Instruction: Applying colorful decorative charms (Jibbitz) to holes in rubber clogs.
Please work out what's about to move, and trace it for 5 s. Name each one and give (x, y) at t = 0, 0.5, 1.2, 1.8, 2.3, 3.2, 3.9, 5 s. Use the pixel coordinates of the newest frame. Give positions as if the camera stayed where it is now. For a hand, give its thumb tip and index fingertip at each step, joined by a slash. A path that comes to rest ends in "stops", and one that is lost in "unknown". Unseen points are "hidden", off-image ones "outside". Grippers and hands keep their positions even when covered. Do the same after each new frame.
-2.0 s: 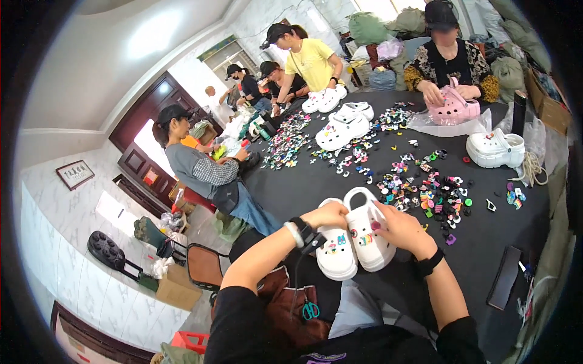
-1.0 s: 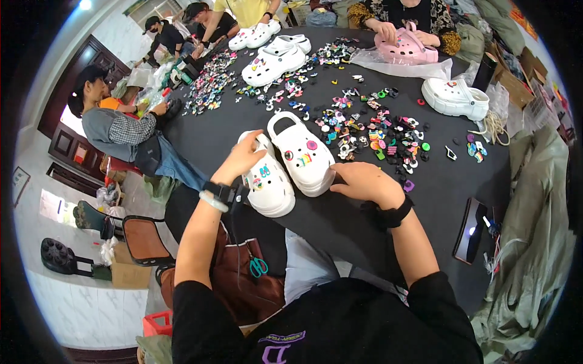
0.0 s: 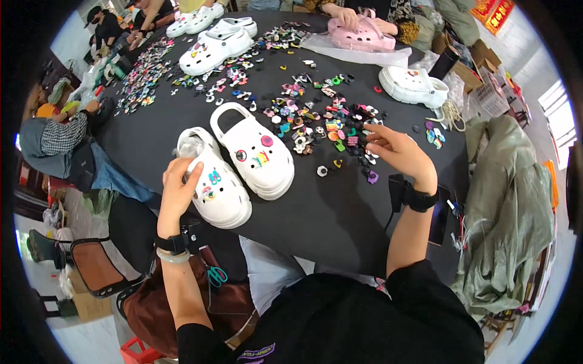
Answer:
white clog with blue bunny charm: (215, 184) (215, 184) (215, 184) (215, 184) (215, 184) (227, 193) stops
white hexagonal charm: (322, 170) (325, 169) (324, 147) hidden hidden hidden (329, 157) (329, 157)
small brown charm: hidden hidden hidden hidden hidden (312, 126) (245, 185) (227, 190)
left hand: (202, 167)/(196, 158) (206, 158)/(193, 150) (203, 169)/(193, 160) (212, 164)/(212, 168) (213, 162)/(215, 166) (222, 172)/(222, 181) (227, 167)/(228, 176) (227, 200)/(230, 184)
right hand: (369, 146)/(366, 127) (325, 179)/(320, 165) (329, 149)/(320, 139) (323, 152)/(322, 144) (310, 148)/(306, 142) (326, 123)/(316, 117) (254, 183)/(252, 179) (230, 187)/(230, 184)

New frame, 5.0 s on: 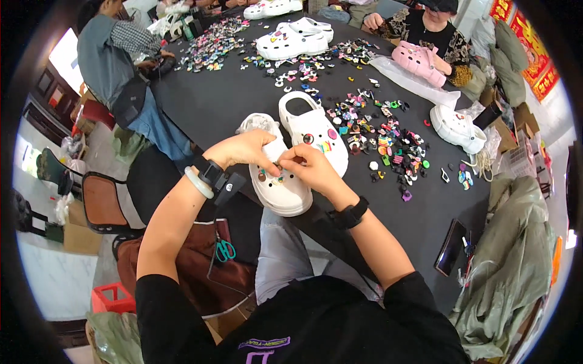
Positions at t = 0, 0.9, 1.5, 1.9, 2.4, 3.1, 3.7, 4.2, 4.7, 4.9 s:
left hand: (275, 175)/(281, 162) (268, 181)/(272, 173) (274, 183)/(275, 173) stops
right hand: (281, 164)/(282, 162) (299, 204)/(292, 204) (302, 203)/(296, 205) (304, 201)/(298, 201) (304, 201)/(297, 201) (304, 204)/(299, 198) (292, 188)/(280, 170) (286, 194)/(285, 169) (286, 197)/(286, 169) (287, 199)/(283, 174)

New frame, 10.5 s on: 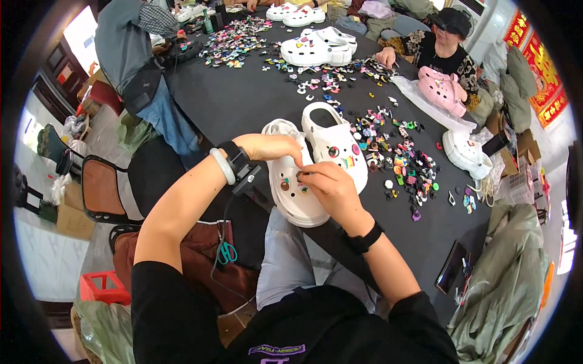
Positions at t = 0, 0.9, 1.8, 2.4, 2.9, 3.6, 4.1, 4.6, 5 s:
small brown charm: (302, 175) (297, 173) (296, 177) (294, 180) hidden hidden (289, 174) (291, 176) (286, 175)
left hand: (302, 164)/(300, 169) (293, 184)/(300, 176) (284, 183)/(291, 173) (286, 183)/(294, 175) (291, 183)/(296, 173) (292, 185)/(296, 176) (284, 165)/(287, 161) (291, 182)/(294, 158) (286, 183)/(289, 157)
right hand: (311, 182)/(307, 178) (304, 179)/(309, 173) (306, 206)/(297, 184) (299, 185)/(299, 183) (297, 180)/(305, 154) (298, 183)/(304, 159) (363, 215)/(368, 192) (377, 208)/(374, 195) (386, 200)/(380, 193)

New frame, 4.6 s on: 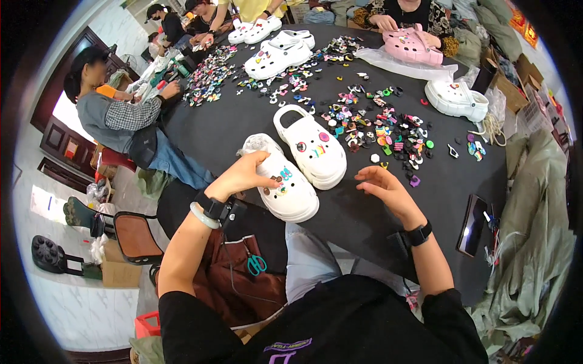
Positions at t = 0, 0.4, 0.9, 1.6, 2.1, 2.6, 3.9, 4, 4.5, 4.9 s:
white clog with blue bunny charm: (283, 182) (282, 184) (281, 182) (252, 153) stops
white clog with rainbow and pink charms: (313, 150) (313, 150) (313, 150) (313, 150) (315, 151) (309, 168) (309, 167) (305, 168) stops
small brown charm: (276, 180) (272, 180) (271, 180) (255, 145) hidden hidden hidden hidden hidden hidden
small white patterned charm: hidden hidden hidden hidden hidden (351, 133) (311, 157) (302, 161) (303, 160) hidden
left hand: (276, 185)/(275, 164) (272, 187)/(271, 164) (267, 179)/(270, 166) (255, 130)/(251, 105) (313, 130)/(303, 123) (305, 159)/(302, 149) (310, 151)/(312, 149) (310, 139)/(310, 148) (309, 153)/(311, 150) (307, 169)/(311, 157)
right hand: (365, 186)/(360, 173) (376, 175)/(370, 170) (390, 168)/(384, 162) (417, 156)/(414, 153) (396, 163)/(393, 159) (352, 150)/(351, 144) (318, 162)/(317, 157) (308, 167)/(308, 162) (305, 166)/(316, 159) (305, 174)/(320, 156)

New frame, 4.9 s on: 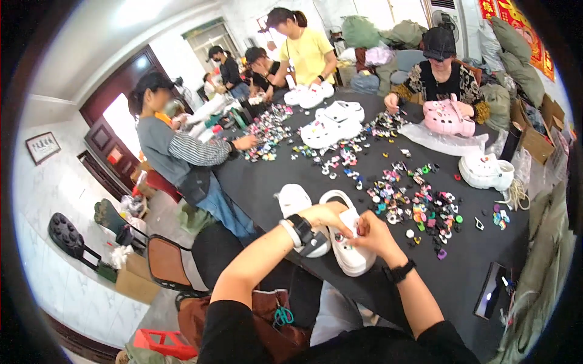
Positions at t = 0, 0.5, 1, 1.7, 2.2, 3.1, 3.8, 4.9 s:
left hand: (350, 238)/(354, 227) (346, 240)/(342, 227) (349, 244)/(347, 226) (346, 239)/(350, 228) (340, 241)/(343, 232) (341, 242)/(344, 235) (346, 244)/(348, 238) (348, 240)/(348, 237)
right hand: (348, 241)/(362, 228) (367, 238)/(370, 235) (366, 239)/(368, 238) (367, 236)/(367, 235) stops

